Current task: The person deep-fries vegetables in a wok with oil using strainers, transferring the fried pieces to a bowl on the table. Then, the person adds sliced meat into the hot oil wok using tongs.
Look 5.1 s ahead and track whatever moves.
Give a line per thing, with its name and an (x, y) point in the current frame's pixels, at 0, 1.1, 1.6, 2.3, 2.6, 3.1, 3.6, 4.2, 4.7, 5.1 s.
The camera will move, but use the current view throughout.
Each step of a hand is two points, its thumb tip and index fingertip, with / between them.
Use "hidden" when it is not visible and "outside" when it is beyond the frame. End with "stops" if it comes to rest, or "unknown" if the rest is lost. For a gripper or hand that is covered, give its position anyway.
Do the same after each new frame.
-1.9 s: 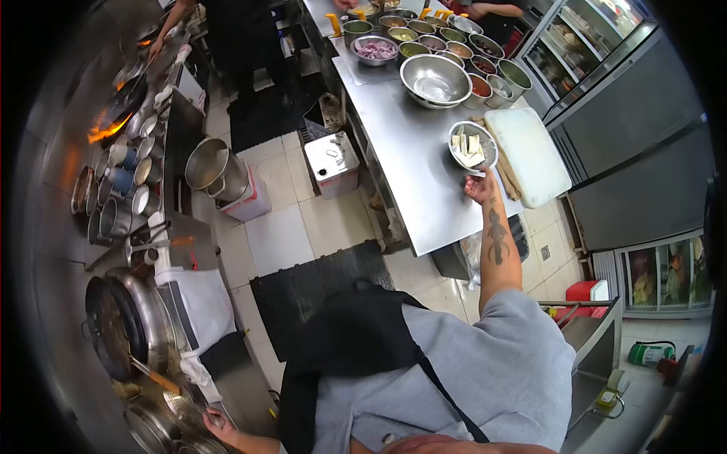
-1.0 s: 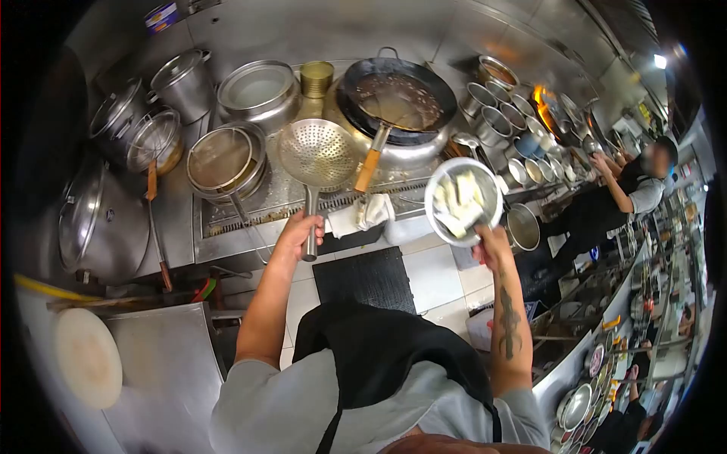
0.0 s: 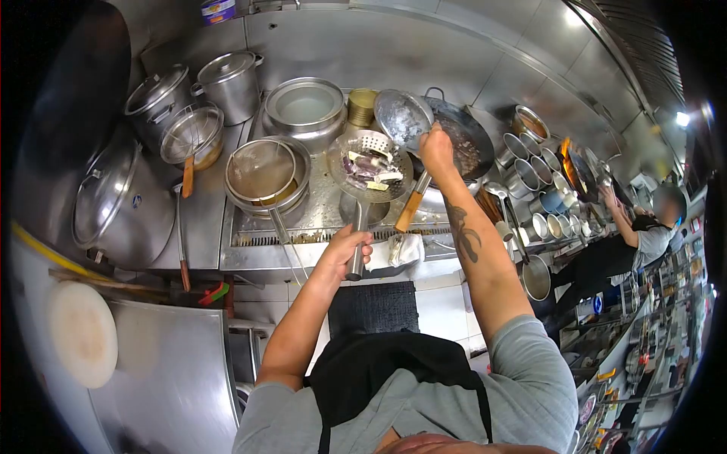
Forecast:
small steel bowl: (403, 118) (559, 254) (564, 350) (568, 376) (571, 372) (564, 408) (532, 447) outside outside hidden
eggplant pieces: (370, 169) (365, 159) (411, 107) (441, 130) stops
perforated steel skimmer: (368, 168) (373, 162) (418, 106) (430, 82) (422, 90) (393, 99) (380, 202) stops
left hand: (369, 235)/(368, 230) (366, 219)/(363, 220) (413, 137)/(409, 138) (420, 115)/(413, 114) (416, 125)/(411, 124) (401, 149)/(400, 156) (374, 237)/(378, 249) (395, 325)/(386, 331) (446, 362)/(437, 357) (435, 356)/(430, 350)
right hand: (428, 134)/(433, 133) (553, 276)/(549, 277) (551, 367)/(547, 366) (553, 391)/(551, 390) (556, 387)/(553, 386) (547, 418)/(545, 417) (517, 451)/(518, 449) outside outside outside

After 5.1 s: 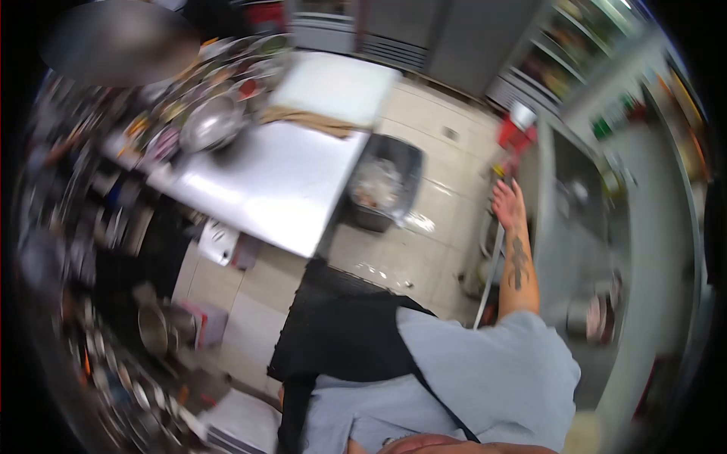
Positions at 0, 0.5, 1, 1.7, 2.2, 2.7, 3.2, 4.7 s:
large white towel: (242, 420) (242, 420) (242, 420) (250, 420) (243, 429) (241, 432) (245, 430) (242, 435)
left hand: (285, 379)/(286, 377) (287, 430)/(295, 435) (266, 440)/(270, 439) (256, 434)/(252, 428) (251, 446)/(247, 441) (248, 447)/(248, 444) (252, 439)/(254, 433) (406, 415)/(406, 408)
right hand: (513, 183)/(498, 183) (322, 179)/(314, 184) (226, 293)/(228, 288) (254, 417)/(251, 417) (252, 426)/(249, 429) (249, 429)/(247, 431) (243, 426)/(245, 427) outside

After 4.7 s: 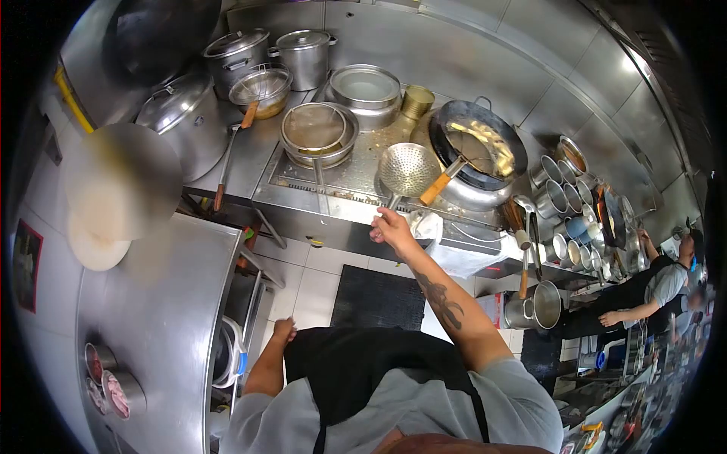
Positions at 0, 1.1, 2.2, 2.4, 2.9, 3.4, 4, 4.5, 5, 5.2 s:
eggplant pieces: (488, 138) (488, 138) (499, 142) (505, 144) stops
fine mesh strainer with wire handle: (314, 127) (484, 87) (488, 128) (514, 129) (521, 131) (513, 131) (479, 128) (526, 138) (526, 147) (532, 142)
left hand: (293, 317)/(295, 326) (282, 321)/(283, 324) (314, 351)/(315, 352) (311, 349)/(311, 350) (306, 336)/(305, 337) (308, 339)/(308, 339) (312, 346)/(312, 346) (310, 351)/(311, 352) (309, 341)/(310, 342) (307, 349)/(308, 350)
right hand: (377, 218)/(376, 212) (521, 168)/(523, 173) (531, 173)/(530, 176) (541, 177)/(542, 184) (553, 185)/(553, 190) (548, 185)/(548, 193) (521, 164)/(523, 165) (547, 178)/(546, 184) (546, 184)/(544, 186) (549, 183)/(546, 184)

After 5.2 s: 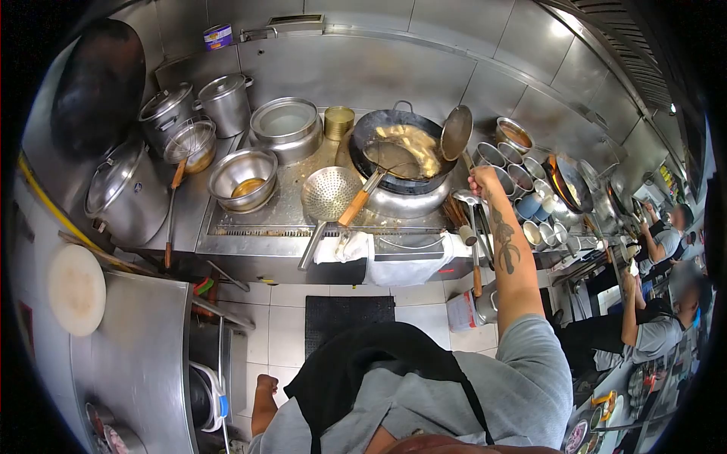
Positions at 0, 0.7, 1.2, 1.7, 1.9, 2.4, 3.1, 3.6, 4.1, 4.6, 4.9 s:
fine mesh strainer with wire handle: (457, 133) (437, 139) (440, 119) (449, 143) (446, 149) (439, 128) (448, 136) (435, 136) (438, 128) (454, 123) (453, 140)
left hand: (275, 384)/(276, 385) (276, 398)/(278, 401) (274, 383)/(273, 386) (271, 383)/(272, 385) (272, 386)/(272, 388) (273, 388)/(273, 392) (273, 391)/(273, 392) (278, 410)/(277, 411) (276, 393)/(275, 396) (272, 385)/(271, 385) (269, 387)/(269, 388)
right hand: (472, 171)/(470, 172) (455, 171)/(452, 172) (462, 164)/(459, 166) (475, 176)/(472, 179) (471, 177)/(467, 178) (465, 170)/(462, 173) (467, 176)/(464, 177) (455, 175)/(452, 175) (459, 173)/(455, 176) (469, 170)/(466, 176) (469, 182)/(465, 183)

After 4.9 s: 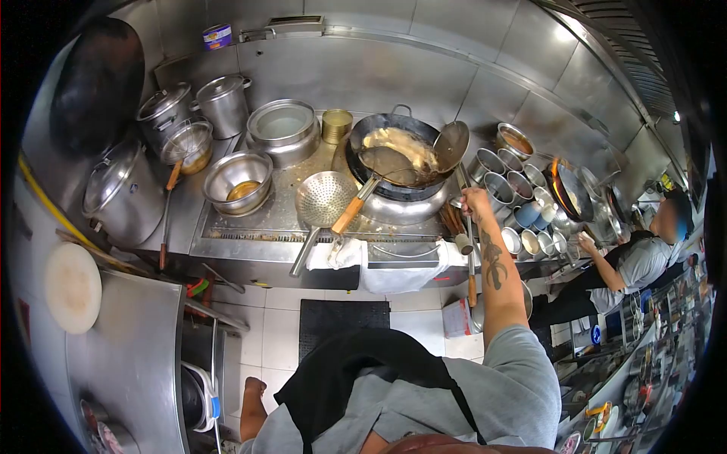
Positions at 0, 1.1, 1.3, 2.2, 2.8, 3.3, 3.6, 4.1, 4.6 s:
fine mesh strainer with wire handle: (451, 146) (435, 129) (439, 133) (318, 111) (238, 176) stops
left hand: (260, 391)/(260, 392) (263, 395)/(263, 397) (258, 392)/(258, 393) (252, 419)/(253, 422) (245, 414)/(246, 417) (249, 404)/(246, 406) (254, 365)/(251, 369) (349, 356)/(342, 350) (436, 326)/(434, 308)
right hand: (465, 190)/(462, 192) (450, 179)/(447, 181) (452, 178)/(448, 179) (315, 160)/(314, 161) (247, 221)/(244, 226) (309, 304)/(311, 315) (410, 373)/(414, 380) (432, 439)/(428, 443) (427, 447)/(421, 451)

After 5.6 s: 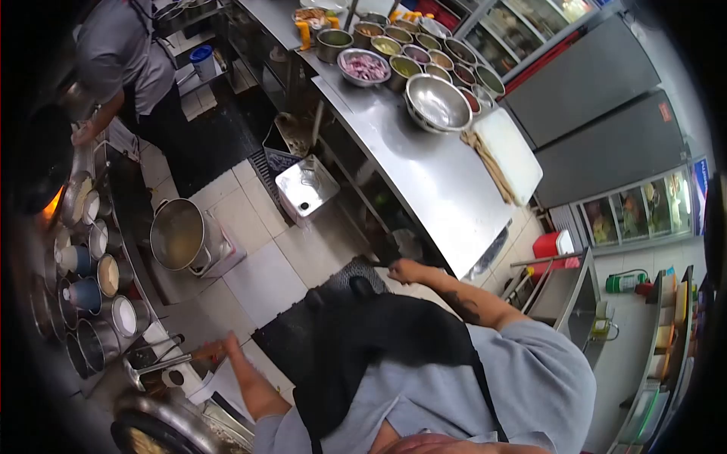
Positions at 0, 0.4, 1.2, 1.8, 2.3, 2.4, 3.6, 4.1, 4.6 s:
left hand: (226, 331)/(216, 335) (317, 368)/(315, 371) (354, 380)/(355, 382) (394, 286)/(370, 272) (451, 227)/(441, 223) (443, 225)/(437, 222) (431, 230)/(425, 223) (441, 264)/(445, 232) (445, 255)/(442, 244)
right hand: (388, 275)/(390, 275) (370, 243)/(374, 243) (415, 200)/(406, 204) (475, 184)/(418, 195) (530, 244)/(473, 196) (531, 246)/(474, 198) (522, 283)/(488, 272) (461, 189)/(424, 192) (461, 210)/(428, 209)

